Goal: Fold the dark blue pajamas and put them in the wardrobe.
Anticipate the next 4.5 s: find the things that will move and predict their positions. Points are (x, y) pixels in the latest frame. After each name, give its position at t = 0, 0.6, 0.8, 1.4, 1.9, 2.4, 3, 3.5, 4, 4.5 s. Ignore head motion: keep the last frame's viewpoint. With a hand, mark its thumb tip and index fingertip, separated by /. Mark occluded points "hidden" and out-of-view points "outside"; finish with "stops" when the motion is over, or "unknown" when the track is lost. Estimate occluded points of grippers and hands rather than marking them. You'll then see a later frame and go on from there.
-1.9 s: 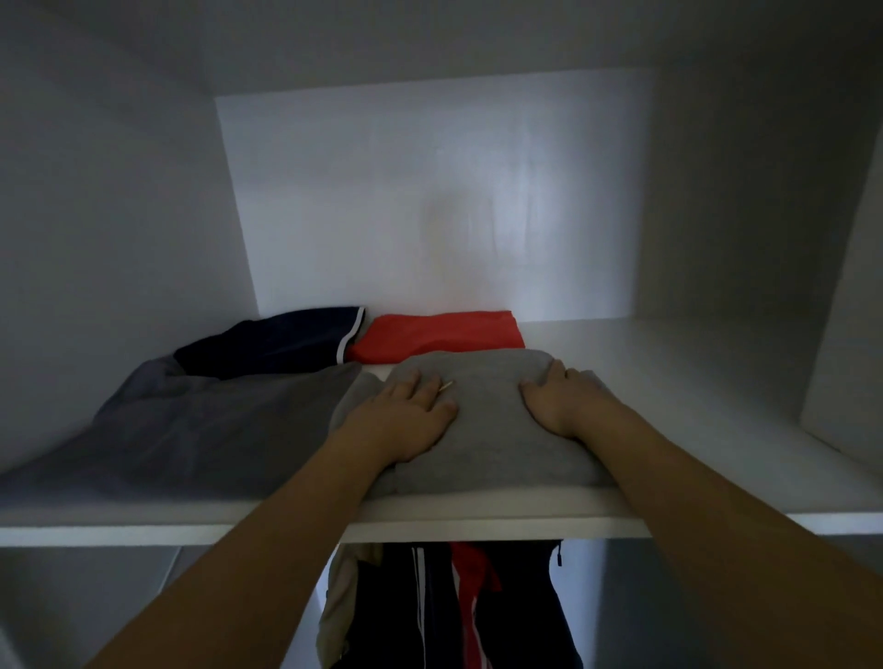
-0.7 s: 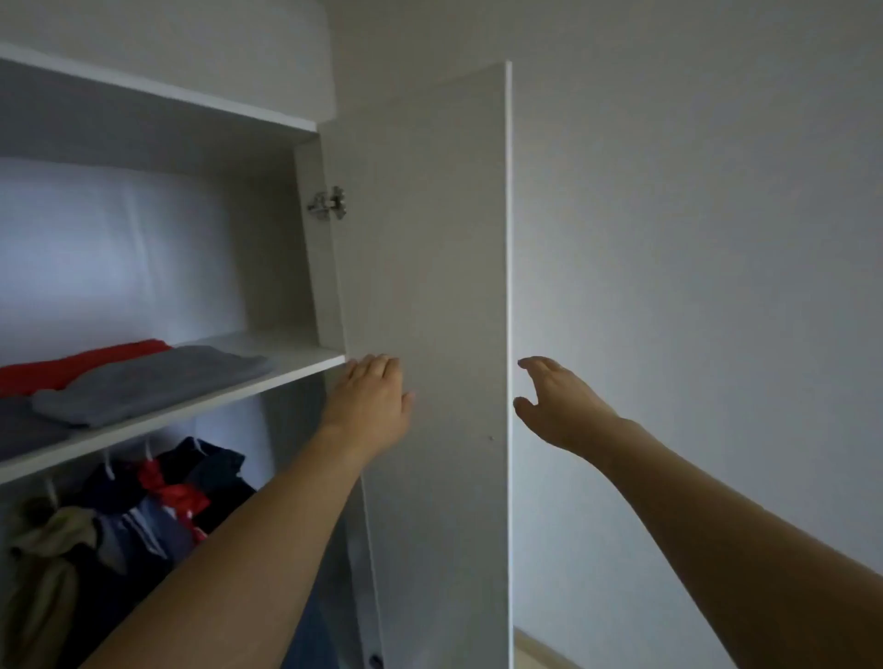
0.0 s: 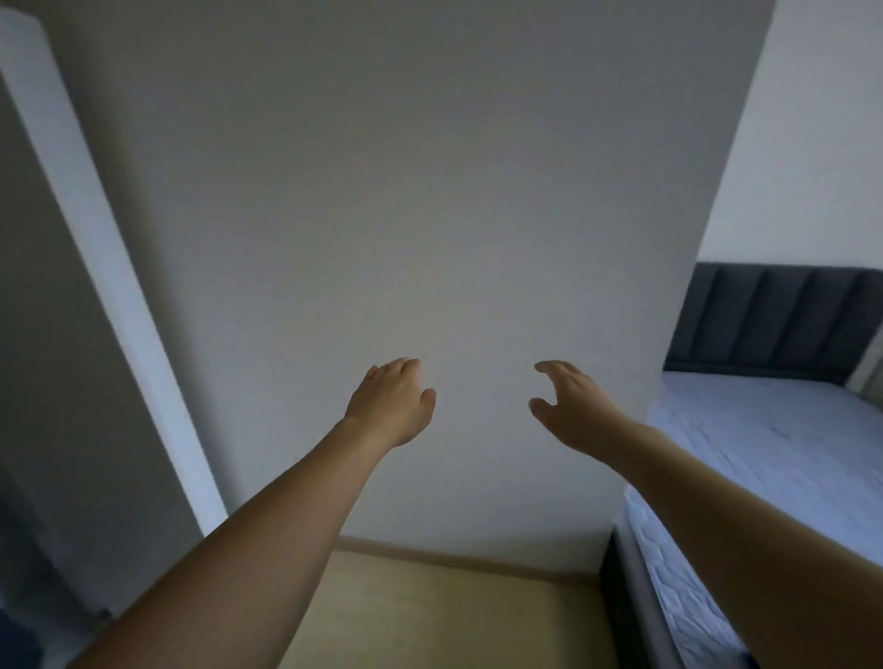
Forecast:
left hand: (427, 385)/(415, 368) (681, 500)/(650, 478) (756, 538)/(717, 514) outside outside outside outside outside outside outside
right hand: (532, 398)/(540, 363) (875, 526)/(858, 491) outside outside outside outside outside outside outside outside

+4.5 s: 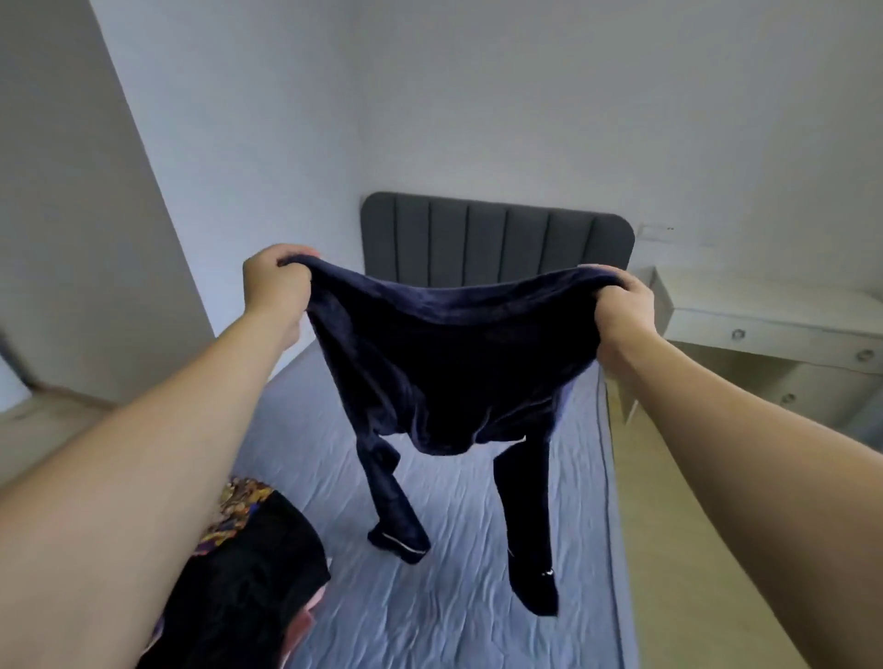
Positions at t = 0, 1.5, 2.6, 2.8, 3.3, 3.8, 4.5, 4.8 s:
dark blue velvet pajama top: (455, 372) outside outside outside outside outside outside outside
left hand: (295, 284)/(323, 257) outside/(430, 646) outside outside/(310, 647) outside (337, 665)/(316, 647) (322, 668)/(302, 645) outside/(318, 663)
right hand: (602, 312)/(575, 271) (536, 653)/(526, 637) outside/(489, 667) outside (409, 637)/(395, 583) (377, 627)/(351, 584) (378, 622)/(371, 628) (438, 601)/(444, 599)

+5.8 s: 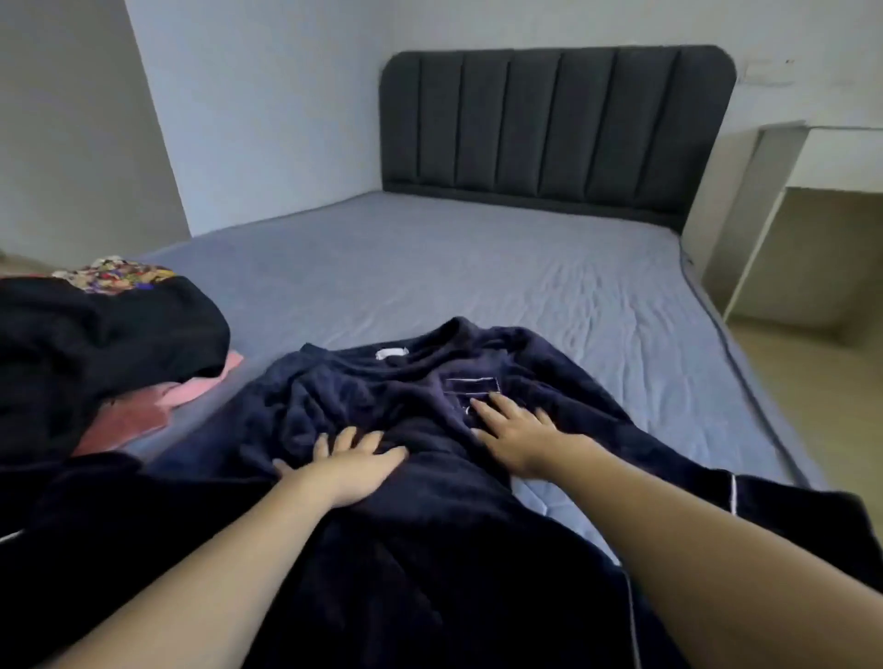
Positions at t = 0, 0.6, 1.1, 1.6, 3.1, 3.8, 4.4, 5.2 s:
dark blue velvet pajama top: (428, 497) (428, 540) (381, 547) (383, 538) (516, 638) (467, 633) outside (419, 599)
left hand: (403, 433)/(384, 414) (407, 481)/(417, 436) (185, 548)/(245, 519) (251, 656)/(232, 652) outside outside outside outside/(63, 497)
right hand: (471, 429)/(474, 395) (490, 458)/(488, 430) (535, 605)/(514, 589) (444, 587)/(434, 605) (753, 590)/(751, 614) (459, 659)/(463, 569) (421, 655)/(426, 550) (235, 542)/(272, 462)

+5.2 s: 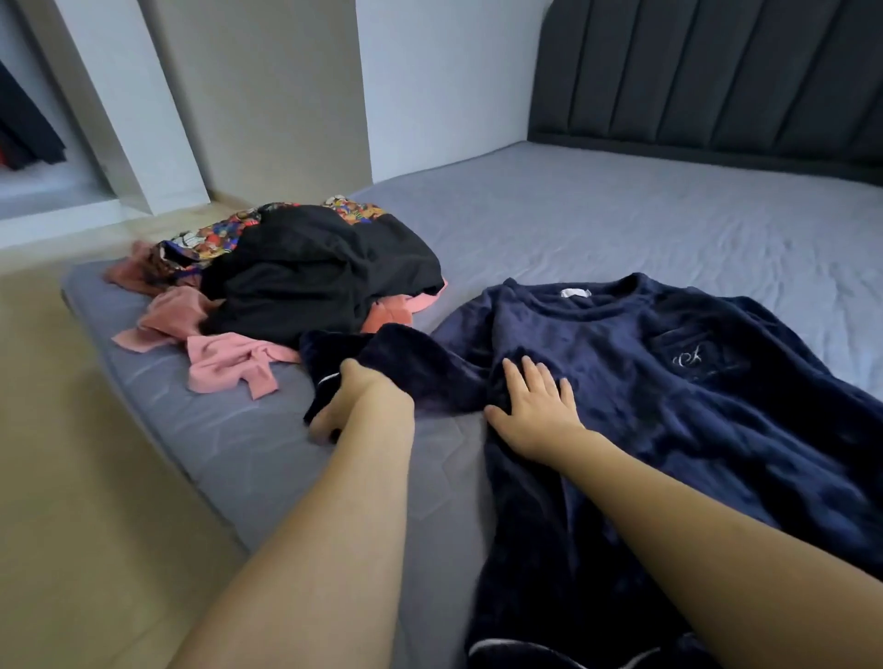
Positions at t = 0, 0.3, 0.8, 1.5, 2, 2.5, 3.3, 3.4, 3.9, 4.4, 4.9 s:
dark blue velvet pajama top: (648, 462) (621, 442) (632, 447) (607, 438) (618, 431) (589, 430) (582, 444) (586, 448) (612, 446) (651, 439) (725, 435)
left hand: (359, 354)/(395, 348) (226, 272)/(208, 268) (466, 274)/(450, 262) (500, 343)/(490, 338) (488, 291)/(474, 314) (466, 325)/(443, 331) (474, 360)/(447, 332) (492, 356)/(479, 318) (718, 390)/(701, 338) outside (851, 365)/(846, 361)
right hand: (489, 403)/(507, 355) (502, 377)/(508, 349) (620, 390)/(635, 362) (710, 343)/(718, 342) (733, 304)/(735, 318) (612, 348)/(633, 328) (687, 341)/(727, 326) (721, 365)/(746, 348) outside outside outside

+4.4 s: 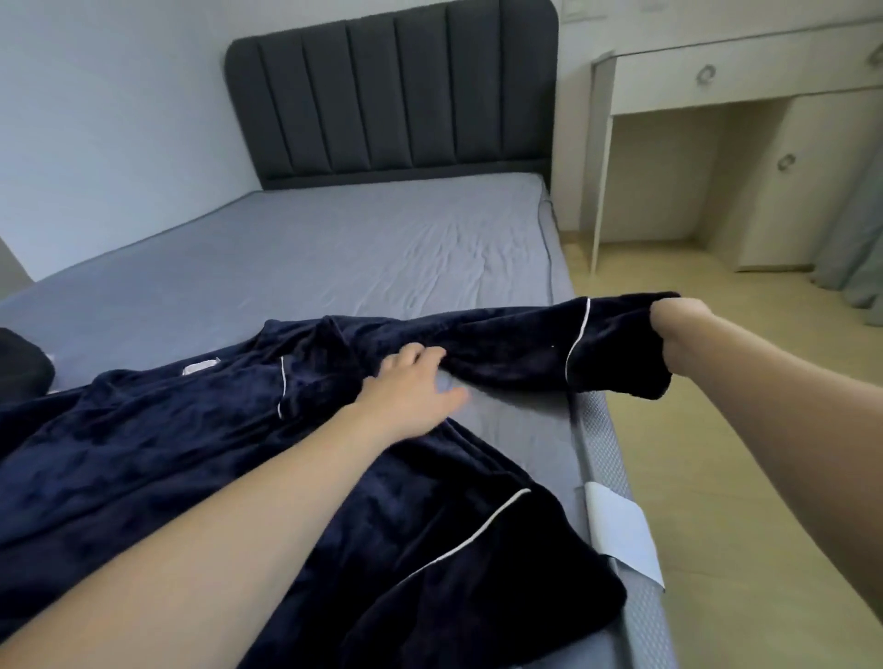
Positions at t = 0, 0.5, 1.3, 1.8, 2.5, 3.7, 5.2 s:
dark blue velvet pajama top: (262, 503) (260, 490) (244, 528) (200, 528) (244, 504) (239, 495) (218, 580)
left hand: (461, 387)/(437, 347) (395, 359)/(408, 352) (209, 415)/(204, 409) outside (155, 458)/(179, 409) (156, 415)/(154, 393) outside
right hand: (658, 317)/(655, 316) (645, 179)/(663, 187) (380, 407)/(414, 355) (255, 396)/(290, 351) (334, 357)/(348, 349) (255, 346)/(269, 325) (454, 563)/(496, 543)

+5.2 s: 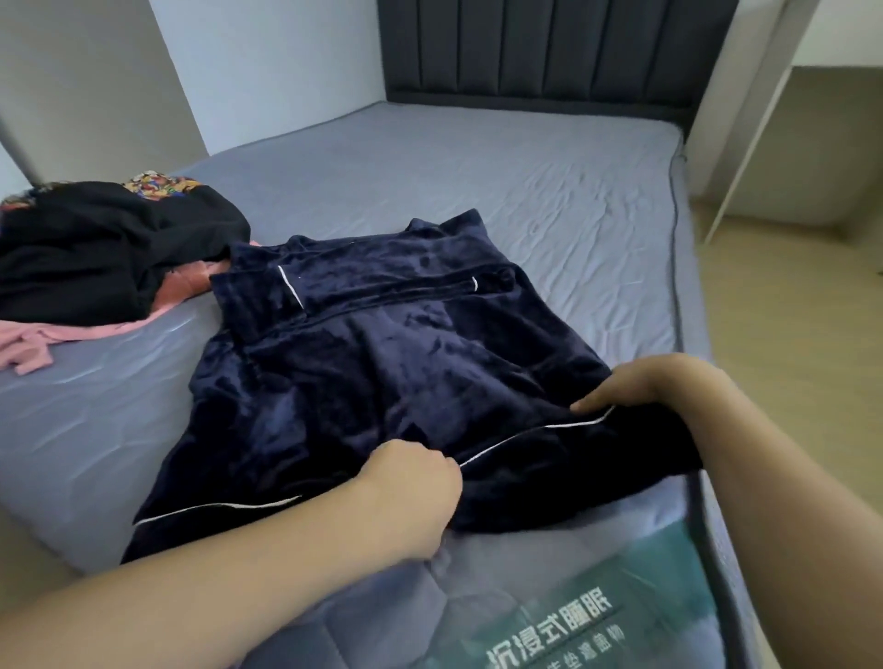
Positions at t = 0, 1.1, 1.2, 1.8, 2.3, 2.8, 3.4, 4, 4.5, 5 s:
dark blue velvet pajama top: (400, 379) (422, 386) (425, 386) (380, 346) (346, 305) (357, 321) (363, 292) (377, 315) (377, 308) (322, 252)
left hand: (428, 509)/(436, 471) (426, 555)/(420, 516) (471, 530)/(483, 512) (256, 353)/(272, 350) (284, 251)/(267, 238) (319, 296)/(313, 277) (369, 312)/(394, 294) (332, 387)/(358, 316) (207, 421)/(238, 375) (238, 341)/(190, 246)
right hand: (569, 410)/(595, 414) (700, 343)/(706, 345) (745, 326)/(732, 326) (606, 230)/(596, 248) (429, 215)/(458, 212) (455, 256)/(498, 274) (544, 267)/(543, 273) (429, 317)/(442, 292) (325, 395)/(323, 336) (281, 248)/(267, 223)

